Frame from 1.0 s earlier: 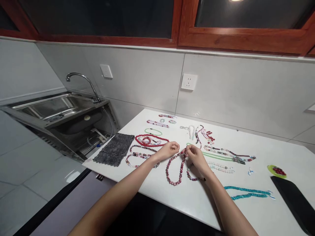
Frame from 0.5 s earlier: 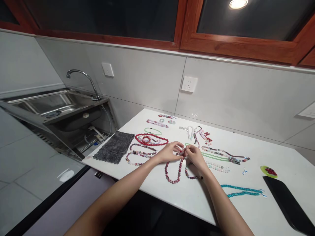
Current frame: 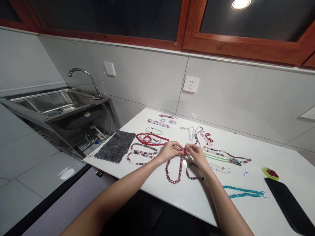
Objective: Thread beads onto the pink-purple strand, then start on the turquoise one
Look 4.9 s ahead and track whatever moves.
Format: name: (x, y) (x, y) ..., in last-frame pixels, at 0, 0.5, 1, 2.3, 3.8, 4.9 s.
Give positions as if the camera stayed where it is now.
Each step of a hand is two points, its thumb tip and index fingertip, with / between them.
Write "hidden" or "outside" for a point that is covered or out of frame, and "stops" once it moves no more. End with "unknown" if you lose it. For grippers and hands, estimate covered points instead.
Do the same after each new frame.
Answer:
left hand: (184, 154)/(183, 149) (184, 153)/(183, 150) (183, 151)/(182, 150) (180, 155)/(181, 155) (180, 155)/(181, 155) (176, 146)/(171, 152)
right hand: (187, 147)/(186, 149) (185, 151)/(184, 153) (185, 151)/(184, 153) (185, 156)/(185, 157) (186, 153)/(185, 155) (188, 148)/(189, 155)

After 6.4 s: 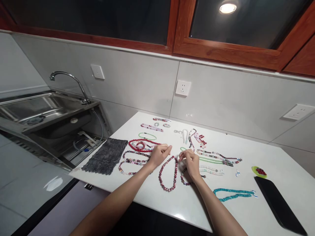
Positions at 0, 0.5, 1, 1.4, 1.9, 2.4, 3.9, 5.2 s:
left hand: (170, 148)/(167, 157) (168, 147)/(170, 157) (171, 143)/(176, 143) (169, 142)/(173, 140) (175, 169)/(178, 170) (176, 173)/(175, 170) (175, 156)/(174, 151) (181, 155)/(180, 154)
right hand: (186, 152)/(181, 160) (189, 156)/(184, 151) (180, 157)/(177, 154) (177, 157)/(175, 160) (181, 160)/(180, 157) (177, 157)/(175, 155) (179, 157)/(178, 149) (182, 154)/(180, 155)

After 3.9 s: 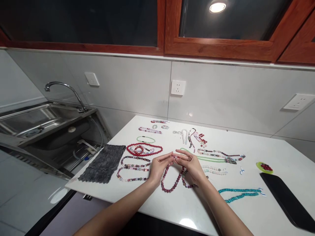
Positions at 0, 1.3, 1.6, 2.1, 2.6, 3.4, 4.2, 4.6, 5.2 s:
left hand: (173, 158)/(173, 153) (180, 157)/(180, 156) (179, 158)/(180, 158) (180, 158)/(181, 158) (179, 155)/(179, 156) (178, 158)/(178, 161) (178, 162)/(179, 165) stops
right hand: (178, 159)/(177, 151) (181, 156)/(179, 157) (182, 155)/(179, 157) (182, 154)/(180, 155) (181, 155)/(179, 155) (181, 159)/(177, 158) (184, 160)/(180, 163) (182, 159)/(178, 161) (181, 158)/(179, 161)

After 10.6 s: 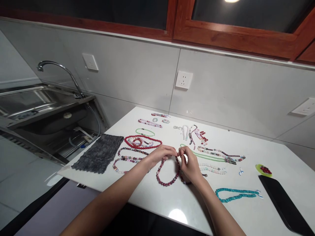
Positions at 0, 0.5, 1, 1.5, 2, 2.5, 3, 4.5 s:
right hand: (183, 154)/(182, 157) (182, 154)/(182, 156) (182, 155)/(182, 156) (179, 152)/(181, 153) (179, 153)/(177, 153) (179, 153)/(179, 155) stops

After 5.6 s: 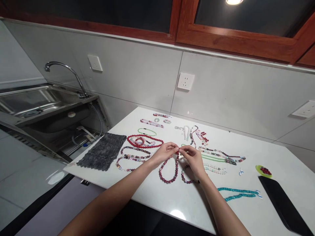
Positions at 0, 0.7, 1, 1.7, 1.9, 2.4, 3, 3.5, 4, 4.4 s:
left hand: (180, 148)/(179, 149) (180, 154)/(181, 157) (179, 157)/(179, 160) (180, 158)/(179, 161) (180, 156)/(179, 161) (179, 156)/(180, 158) (178, 155)/(175, 157) stops
right hand: (181, 150)/(180, 150) (184, 153)/(181, 154) (182, 153)/(178, 156) (182, 154)/(178, 156) (182, 154)/(181, 153) (185, 155)/(184, 156) (183, 158)/(181, 159) (182, 158)/(182, 161) (181, 160)/(177, 162) (180, 162)/(176, 165)

